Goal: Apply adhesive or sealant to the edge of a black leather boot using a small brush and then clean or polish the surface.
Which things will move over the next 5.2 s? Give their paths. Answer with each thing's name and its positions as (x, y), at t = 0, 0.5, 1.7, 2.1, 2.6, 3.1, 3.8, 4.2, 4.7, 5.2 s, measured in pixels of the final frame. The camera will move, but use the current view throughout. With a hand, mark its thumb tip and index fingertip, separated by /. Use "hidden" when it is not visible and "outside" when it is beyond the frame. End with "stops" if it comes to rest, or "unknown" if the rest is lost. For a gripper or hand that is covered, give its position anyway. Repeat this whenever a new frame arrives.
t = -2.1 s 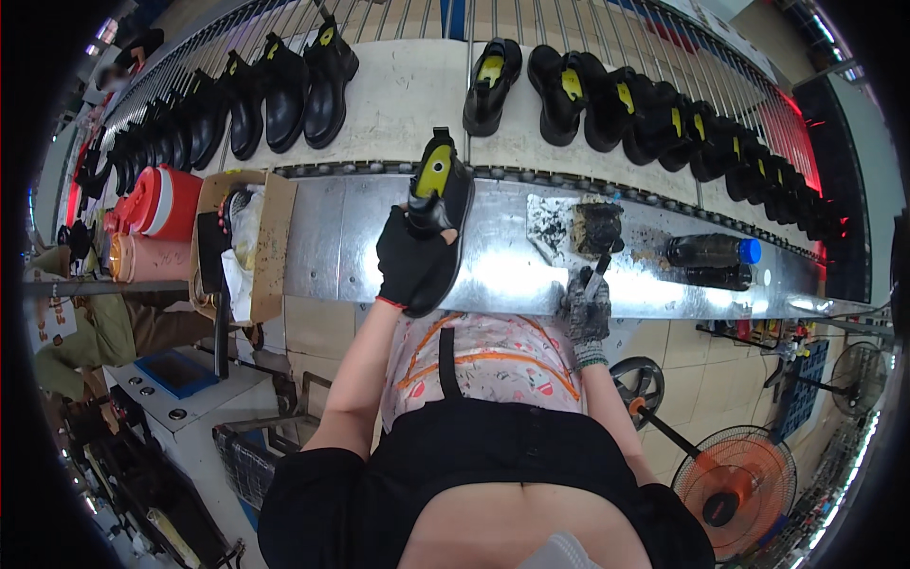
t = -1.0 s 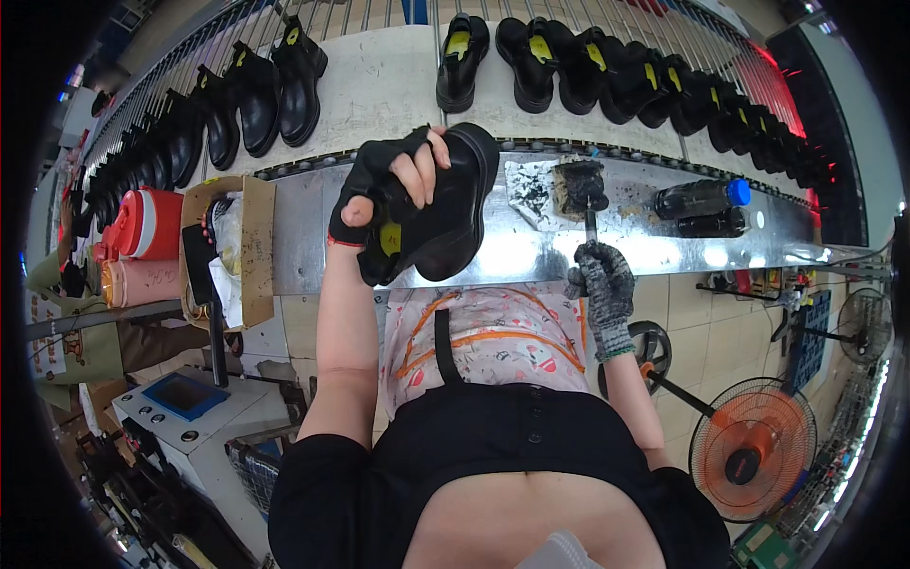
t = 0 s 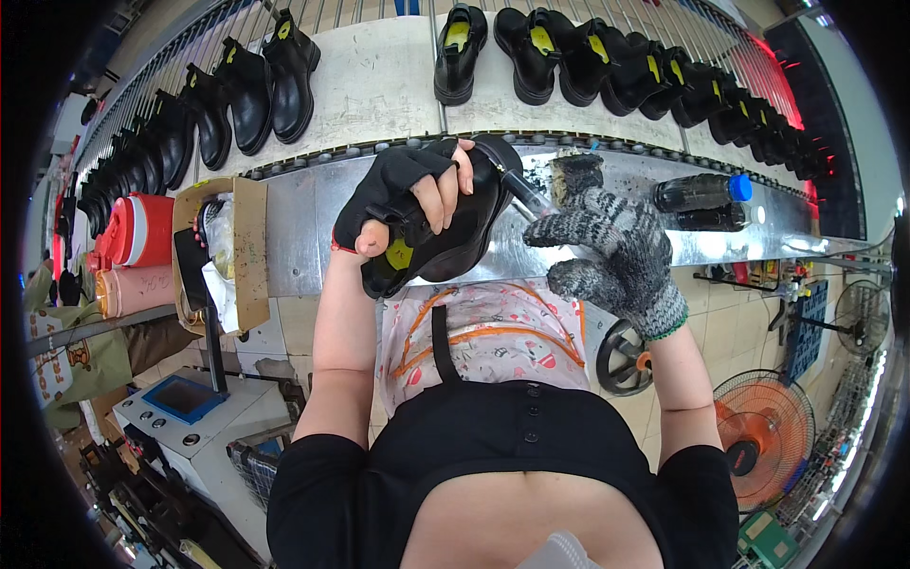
black leather ankle boot: (444, 220) (415, 200) (389, 180) (399, 176) (410, 195) (447, 225) (447, 238) (456, 236) (461, 227) (445, 200)
syringe applicator with brush tip: (529, 198) (505, 196) (487, 238) (504, 234) (527, 219) (528, 219) (510, 262) (531, 278) (545, 294) (607, 261)
left hand: (342, 267)/(424, 226) (297, 217)/(390, 194) (280, 111)/(333, 117) (326, 112)/(316, 110) (376, 172)/(325, 159) (429, 250)/(379, 228) (423, 298)/(404, 268) (451, 306)/(435, 272) (457, 283)/(444, 260) (417, 239)/(423, 216)
right hand: (541, 277)/(536, 234) (541, 238)/(515, 231) (515, 231)/(489, 249) (525, 221)/(510, 227) (539, 210)/(532, 216) (543, 211)/(526, 220) (521, 259)/(509, 260) (547, 277)/(540, 280) (565, 330)/(552, 325) (617, 268)/(617, 236)

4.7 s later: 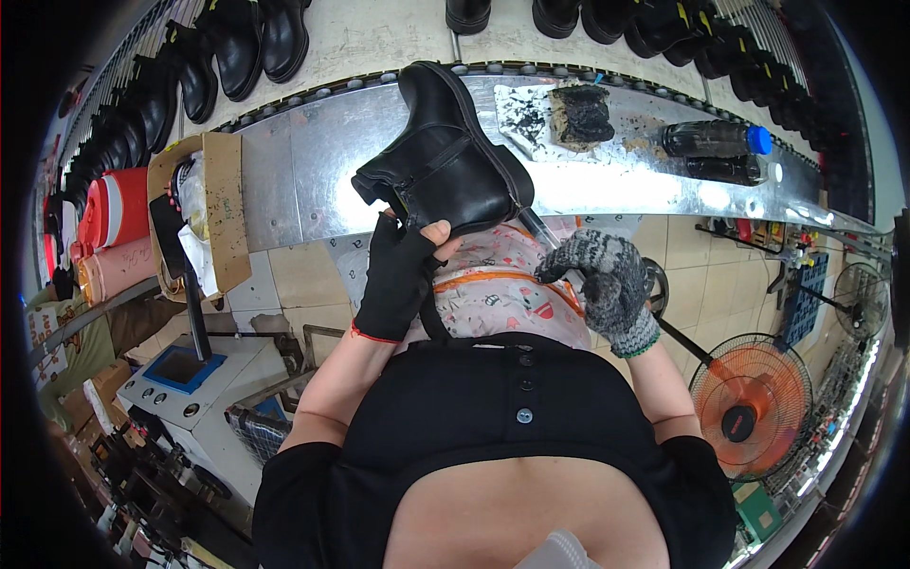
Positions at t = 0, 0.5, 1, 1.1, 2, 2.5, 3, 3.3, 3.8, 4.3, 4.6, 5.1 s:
black leather ankle boot: (444, 159) (422, 126) outside outside outside stops
black leather ankle boot: (283, 33) (283, 33) (283, 33) (283, 33) (282, 31) (373, 127) (368, 154) (369, 136) (370, 155) (385, 151) (387, 147) (368, 148)
syringe applicator with brush tip: (542, 235) (611, 200) (581, 174) (584, 176) (582, 181) (578, 182) (576, 177) (589, 168) (565, 126) (513, 124) (510, 121) (500, 120)
left hand: (442, 223)/(428, 197) (395, 175)/(403, 150) outside outside (312, 48)/(281, 45) (392, 177)/(361, 146) (362, 23)/(396, 73) (278, 49)/(343, 111) (307, 65)/(375, 149) (308, 75)/(378, 149) (310, 74)/(380, 149) (293, 71)/(366, 142)
right hand: (564, 276)/(549, 269) (623, 210)/(622, 175) (559, 187)/(566, 175) (558, 184)/(565, 174) (555, 186)/(558, 191) (556, 196)/(552, 195) (567, 196)/(589, 165) (580, 202)/(586, 187) (575, 188)/(566, 163) (529, 209)/(517, 167) (526, 199)/(512, 163) (527, 169)/(506, 164)

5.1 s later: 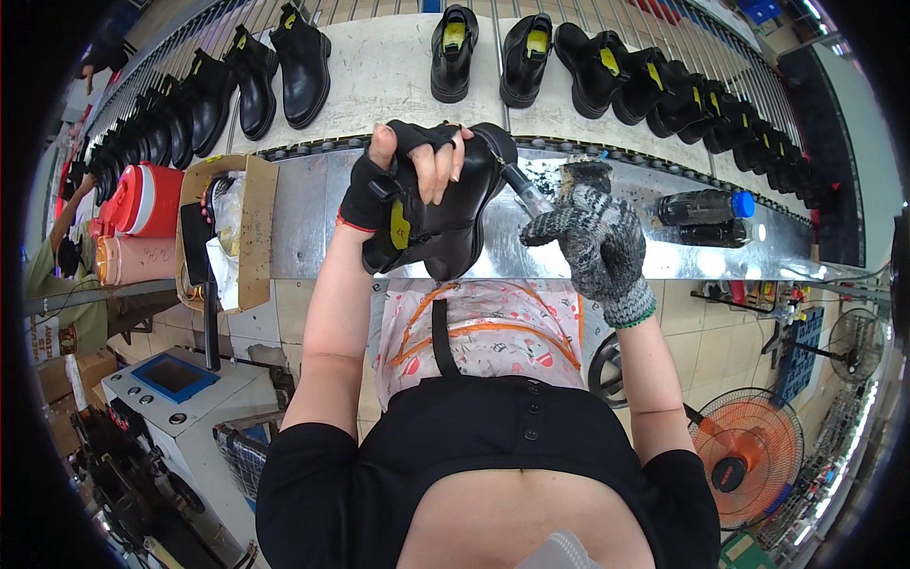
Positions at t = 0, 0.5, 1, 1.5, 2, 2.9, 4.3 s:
black leather ankle boot: (444, 205) (403, 178) (386, 176) (411, 168) (418, 174) (449, 223) (484, 216)
syringe applicator with brush tip: (528, 192) (465, 196) (476, 224) (505, 236) (531, 233) (540, 225) (568, 290)
left hand: (368, 123)/(414, 196) (294, 111)/(345, 158) (285, 110)/(331, 141) (328, 85)/(372, 94) (362, 111)/(347, 108) (420, 246)/(362, 219) (457, 248)/(473, 244)
right hand: (546, 235)/(528, 230) (486, 219)/(474, 222) (497, 230)/(491, 250) (546, 217)/(513, 237) (569, 212)/(535, 228) (548, 229)/(542, 227) (587, 325)/(571, 329)

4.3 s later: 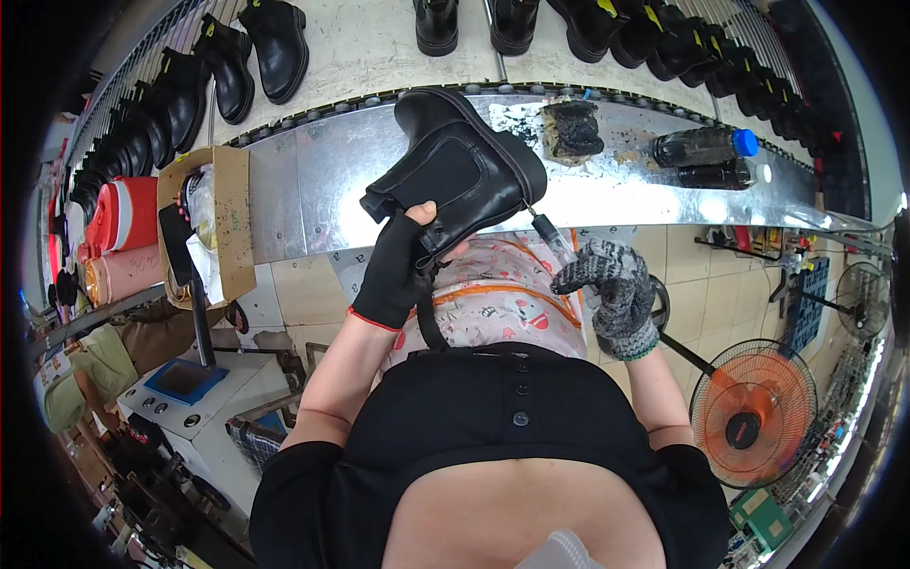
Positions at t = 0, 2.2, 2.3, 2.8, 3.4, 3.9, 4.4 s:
black leather ankle boot: (455, 171) (375, 19) stops
syringe applicator with brush tip: (556, 242) (471, 302) (499, 285) (370, 227) (475, 126) (459, 155) (461, 174)
clear syringe plunger: hidden hidden hidden (553, 240) (517, 174) (532, 185) (532, 185)
left hand: (429, 208)/(449, 202) (463, 328)/(469, 276) (444, 315)/(454, 260) (397, 244)/(384, 207) (488, 133)/(481, 120) (475, 161)/(480, 152) (470, 187)/(475, 169)
right hand: (580, 280)/(563, 285) (612, 359)/(572, 327) (631, 351)/(603, 305) (661, 319)/(644, 268) (516, 188)/(526, 157) (681, 150)/(721, 172) (648, 100)/(670, 82)

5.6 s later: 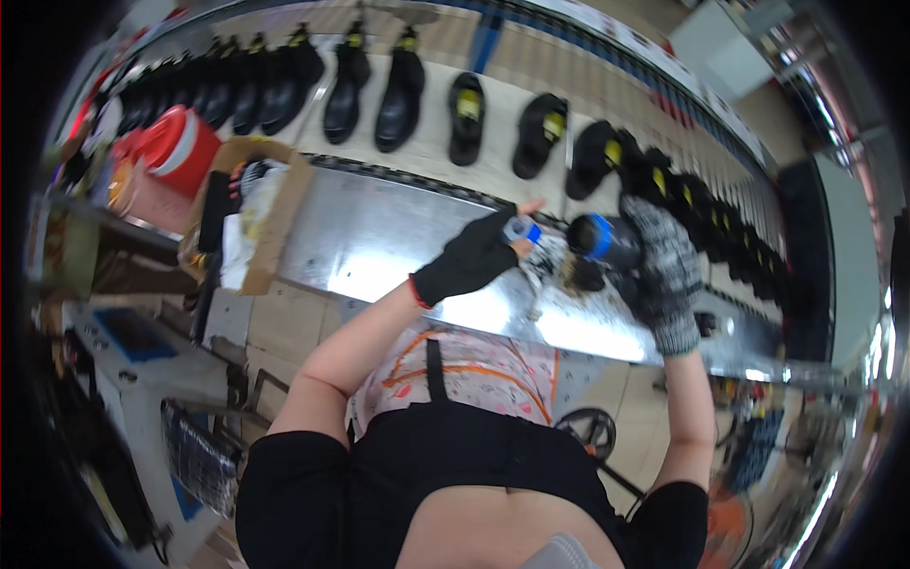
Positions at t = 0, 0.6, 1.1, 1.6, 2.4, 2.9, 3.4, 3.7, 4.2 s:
syringe applicator with brush tip: (516, 230) (557, 254) (558, 253) stops
plastic bottle of black liquid: (619, 243) (632, 237) (630, 230) stops
blue bottle cap: (532, 233) hidden hidden hidden hidden (567, 245) hidden hidden hidden
left hand: (529, 247)/(538, 204) (566, 268)/(572, 227) (571, 267)/(574, 232) (571, 266)/(576, 233) (574, 263)/(574, 229) (570, 264)/(578, 214) (569, 262)/(581, 211) (575, 260)/(578, 224) (574, 261)/(575, 223)
right hand: (615, 260)/(630, 211) (651, 237)/(639, 195) (656, 227)/(639, 192) (657, 227)/(640, 188) (661, 226)/(647, 183) (650, 240)/(643, 193) (645, 241)/(640, 195) (649, 234)/(639, 191) (653, 234)/(641, 189)

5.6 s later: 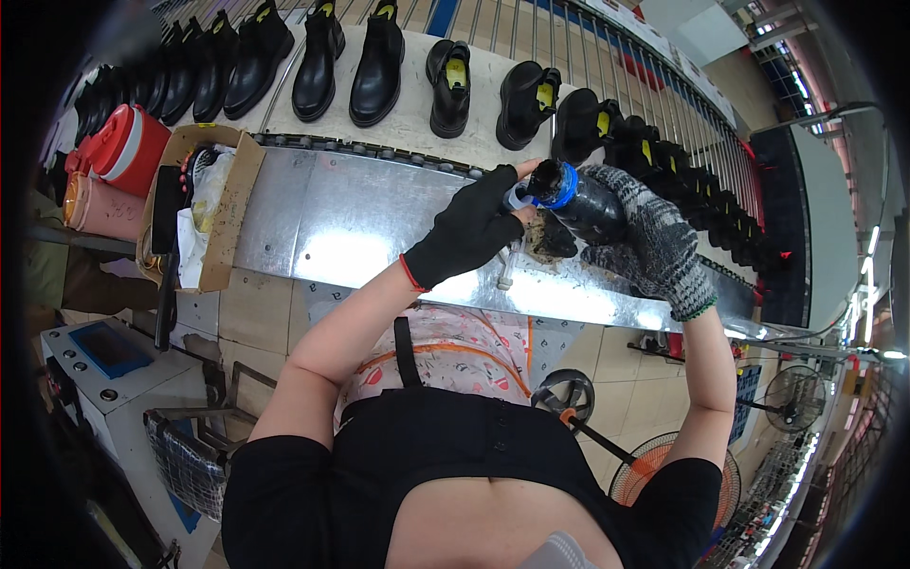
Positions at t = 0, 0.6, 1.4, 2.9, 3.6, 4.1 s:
syringe applicator with brush tip: (516, 198) (504, 172) (557, 161) (434, 196) (465, 217) (494, 251)
clear syringe plunger: (508, 269) (508, 269) (508, 269) (508, 269) (508, 269) (488, 258)
plastic bottle of black liquid: (589, 208) (562, 274) (551, 256) (626, 257) (633, 250) (633, 250)
blue bottle cap: (522, 192) (517, 167) (555, 177) (675, 218) (673, 247) (673, 247)
left hand: (533, 212)/(537, 166) (528, 187)/(526, 153) (552, 191)/(550, 149) (453, 214)/(465, 182) (472, 235)/(483, 229) (495, 259)/(510, 253)
right hand: (589, 242)/(595, 174) (557, 283)/(544, 232) (519, 269)/(558, 205) (634, 255)/(648, 231) (638, 258)/(673, 264) (509, 246)/(504, 235)

